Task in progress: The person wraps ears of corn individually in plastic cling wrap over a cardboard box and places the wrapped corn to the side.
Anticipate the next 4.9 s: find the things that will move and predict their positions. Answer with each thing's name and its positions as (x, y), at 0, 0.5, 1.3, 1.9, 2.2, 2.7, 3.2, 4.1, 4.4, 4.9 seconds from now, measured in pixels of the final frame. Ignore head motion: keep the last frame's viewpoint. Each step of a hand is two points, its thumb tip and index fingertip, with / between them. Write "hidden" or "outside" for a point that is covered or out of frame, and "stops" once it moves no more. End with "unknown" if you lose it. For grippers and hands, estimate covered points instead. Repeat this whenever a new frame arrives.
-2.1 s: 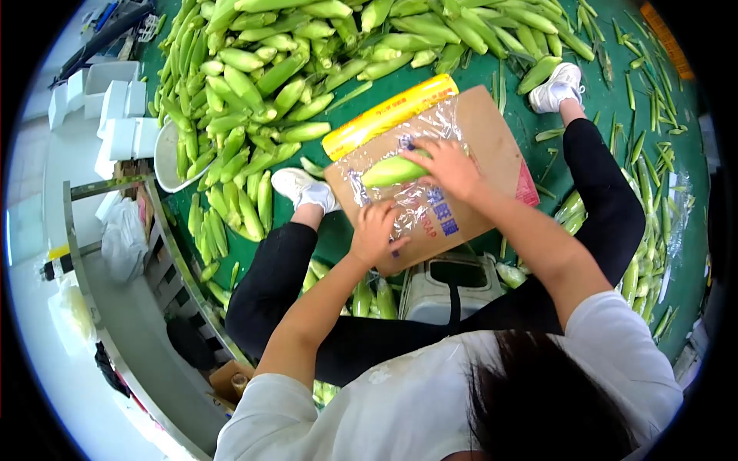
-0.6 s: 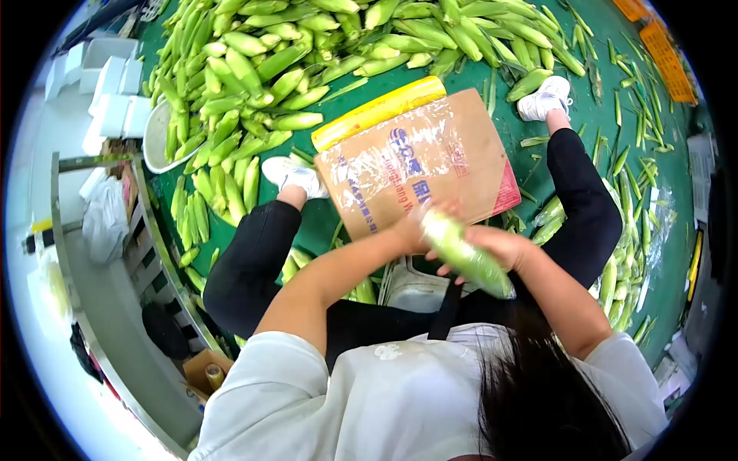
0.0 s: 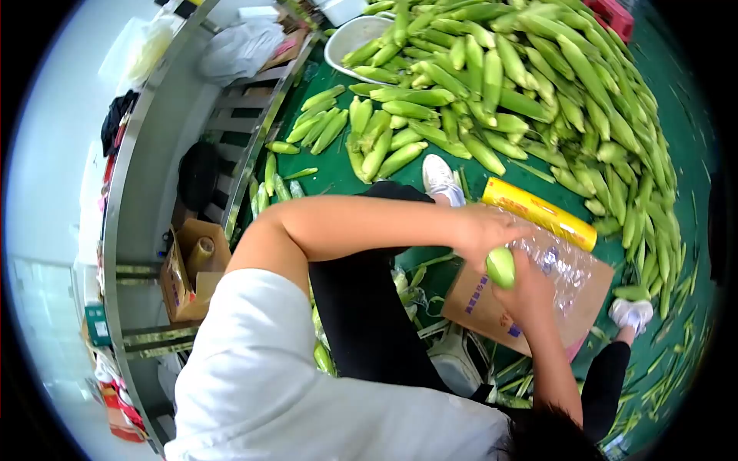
green ear of corn: (500, 267) (273, 277) hidden hidden hidden hidden hidden hidden hidden hidden
green ear of corn: hidden (397, 196) (509, 164) (539, 266) (538, 258) (534, 285) (524, 291) (530, 362) (379, 405) (282, 335)
left hand: (478, 274)/(514, 240) (274, 257)/(277, 255) (487, 187)/(500, 155) (512, 295)/(533, 273) (504, 271)/(506, 263) (531, 257)/(541, 245) (563, 281)/(574, 274) (473, 363)/(489, 373) (321, 393)/(320, 392) (256, 361)/(257, 353)
right hand: (495, 285)/(511, 248) (541, 274)/(541, 261) (570, 319)/(575, 320) (547, 279)/(560, 260) (551, 270)/(555, 257) (561, 265)/(568, 257) (523, 308)/(522, 281) (538, 394)/(507, 365) outside/(353, 397) (494, 293)/(480, 245)

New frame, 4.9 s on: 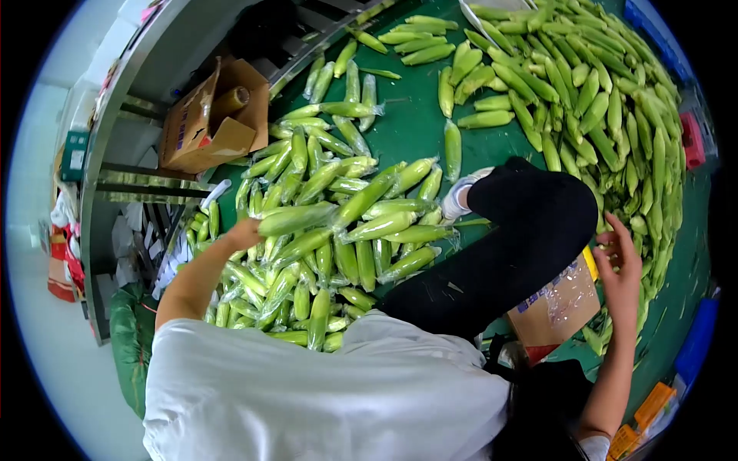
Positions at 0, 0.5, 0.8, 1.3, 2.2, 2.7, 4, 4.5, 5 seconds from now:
green ear of corn: (369, 40) (369, 40) (369, 40) (369, 40) (369, 40) (369, 40) (369, 40) (444, 68) (518, 78)
plastic-wrapped ear of corn: (452, 150) (453, 123) (405, 146) (419, 144) stops
bunch of green corn ears: (417, 46) (417, 46) (417, 46) (417, 46) (423, 53) (471, 106) (466, 115) (466, 115) hidden
green ear of corn: hidden (419, 29) (419, 29) (419, 29) (436, 27) (463, 27) (484, 58) (495, 62) hidden
green ear of corn: hidden (432, 22) (432, 22) (432, 22) (432, 22) (432, 22) (488, 49) (485, 57) hidden
left hand: (262, 239)/(266, 230) (455, 140)/(453, 138) (413, 159)/(407, 157) (355, 50)/(344, 47) (418, 23)/(409, 28) (502, 66)/(497, 62) (481, 52)/(480, 41) (466, 60)/(448, 51) (568, 79)/(562, 89)
right hand: (596, 256)/(608, 218) (570, 221)/(569, 213) (554, 131)/(551, 122) (589, 79)/(591, 67) (584, 74)/(587, 66) (586, 75)/(590, 69) (587, 78)/(587, 67) (587, 77)/(591, 66) (640, 207)/(642, 201)

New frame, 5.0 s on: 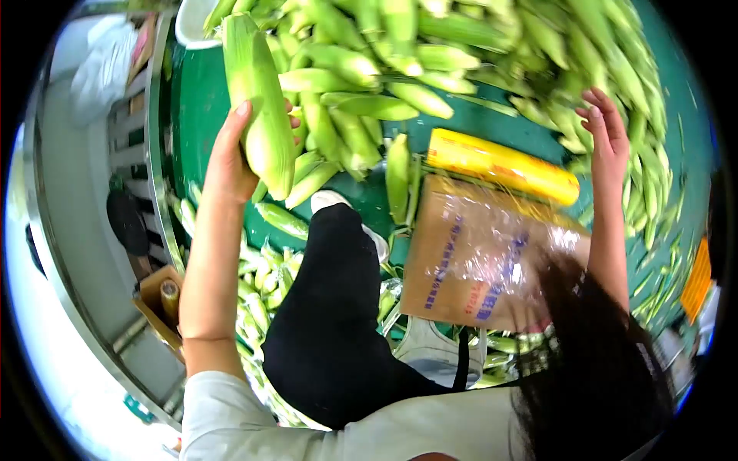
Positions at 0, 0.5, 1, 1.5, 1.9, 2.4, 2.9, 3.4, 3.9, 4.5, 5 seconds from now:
green ear of corn: (259, 106) (552, 283) (534, 288) (507, 292) (511, 288) (514, 292) (505, 298) (502, 421) (497, 434) hidden hidden
green ear of corn: (398, 177) (398, 177) (398, 177) (398, 177) (398, 177) (398, 177) (398, 177) (398, 177) (398, 177) (408, 174) (524, 288)
left hand: (244, 102)/(280, 92) (517, 276)/(546, 251) (506, 272)/(532, 256) (456, 303)/(461, 288) (456, 285)/(457, 282) (483, 264)/(499, 241) (542, 266)/(556, 255) (495, 333)/(516, 321) (484, 411)/(495, 402) (423, 187)/(413, 186) (490, 284)/(507, 258)
right hand: (592, 111)/(590, 90) (558, 298)/(556, 298) (557, 311)/(554, 310) (507, 289)/(527, 272) (512, 289)/(525, 271) (534, 259)/(538, 252) (490, 311)/(498, 268) (497, 423)/(485, 395) (493, 439)/(506, 415) (556, 389)/(563, 380) (555, 315)/(556, 311)

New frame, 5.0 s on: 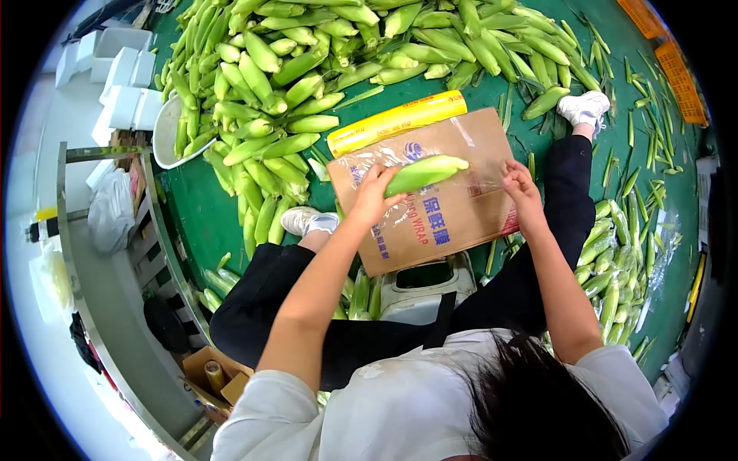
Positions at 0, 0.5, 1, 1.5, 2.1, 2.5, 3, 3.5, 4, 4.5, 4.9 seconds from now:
yellow cling wrap roll: (397, 122) (397, 122) (397, 122) (397, 122) (397, 122) (397, 122) (397, 122) (397, 122) (397, 122) (397, 122) (420, 116)
green ear of corn: (424, 174) (401, 171) (407, 201) (424, 183) (474, 245) (545, 309) hidden hidden hidden hidden hidden
green ear of corn: hidden hidden hidden hidden hidden hidden (271, 174) (407, 152) (381, 153) (413, 206) (424, 163)
left hand: (403, 195)/(395, 165) (396, 206)/(388, 198) (394, 189)/(388, 168) (436, 152)/(443, 145) (421, 242)/(420, 207) (416, 211)/(428, 198) (267, 158)/(272, 165) (386, 180)/(380, 151) (370, 193)/(365, 182) (392, 190)/(393, 184) (423, 101)/(427, 82)
right hand: (498, 183)/(496, 181) (422, 180)/(400, 155) (410, 181)/(409, 161) (407, 207)/(401, 182) (454, 221)/(445, 240) (537, 344)/(530, 303) (603, 295)/(615, 279) (480, 174)/(481, 177) (405, 169)/(383, 139) (424, 195)/(420, 176) (404, 184)/(401, 156)

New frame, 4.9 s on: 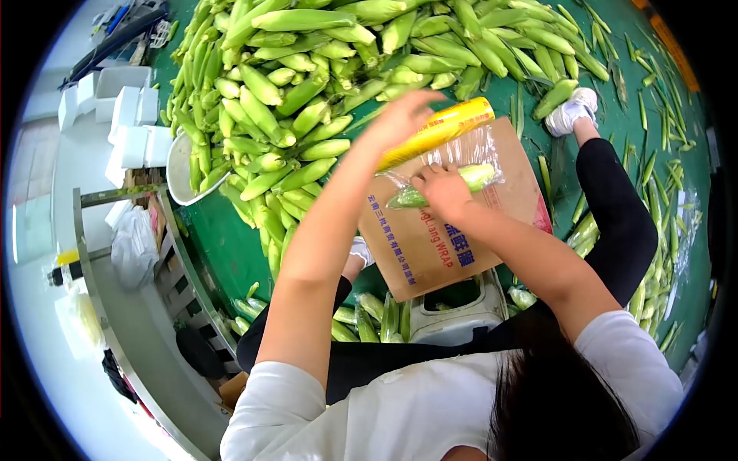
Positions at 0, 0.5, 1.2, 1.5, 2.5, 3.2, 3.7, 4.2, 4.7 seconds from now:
yellow cling wrap roll: (432, 133) (416, 133) stops
green ear of corn: (442, 187) (462, 346) (574, 323) hidden hidden hidden hidden hidden hidden
green ear of corn: hidden hidden hidden hidden (430, 188) (441, 219) (451, 219) (478, 361) (493, 336)
left hand: (434, 124)/(435, 102) (473, 199)/(479, 174) (529, 358)/(541, 345) (302, 182)/(292, 173) (425, 225)/(422, 199) (428, 190)/(431, 180) (460, 181)/(474, 167) (473, 223)/(485, 204) (488, 373)/(480, 344)
right hand: (424, 210)/(417, 182) (447, 357)/(433, 335) (649, 241)/(638, 223) (633, 359)/(630, 357) (438, 202)/(427, 171) (436, 199)/(437, 183) (430, 244)/(419, 220) (460, 370)/(436, 380) (518, 330)/(498, 279)

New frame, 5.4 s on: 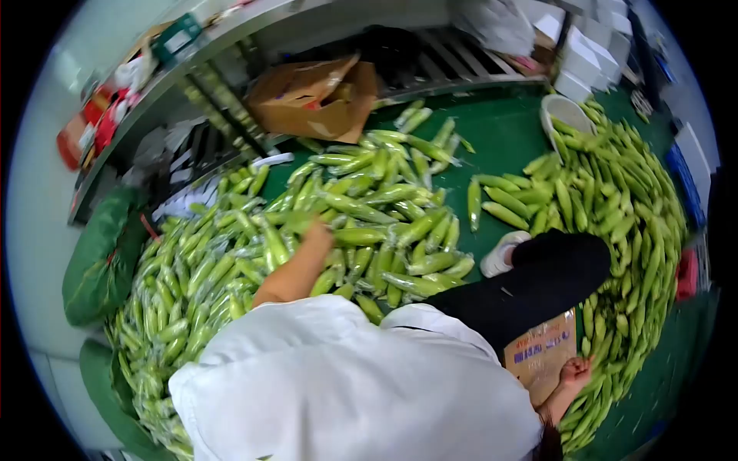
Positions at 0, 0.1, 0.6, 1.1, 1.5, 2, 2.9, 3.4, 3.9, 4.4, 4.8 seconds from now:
printed cardboard box: (540, 355) (540, 355) (540, 355) (546, 339) (537, 345) stops
green ear of corn: hidden hidden (501, 181) (558, 216) (575, 350) (566, 333) (566, 338) (517, 373) (547, 420) hidden hidden
left hand: (321, 210)/(329, 218) (313, 201)/(321, 206) (504, 195)/(507, 192) (556, 223)/(556, 211) (567, 335)/(581, 341) (534, 336)/(545, 334) (595, 339)/(598, 341) (552, 361)/(563, 362) (517, 417)/(530, 408) (560, 248)/(558, 251) (541, 234)/(530, 240)
right hand: (591, 360)/(595, 351) (582, 372)/(583, 370) (607, 431)/(604, 429) (562, 388)/(552, 396) (534, 388)/(529, 390) (557, 343)/(574, 337) (562, 325)/(572, 324) (532, 360)/(511, 359) (573, 429)/(570, 420) outside outside

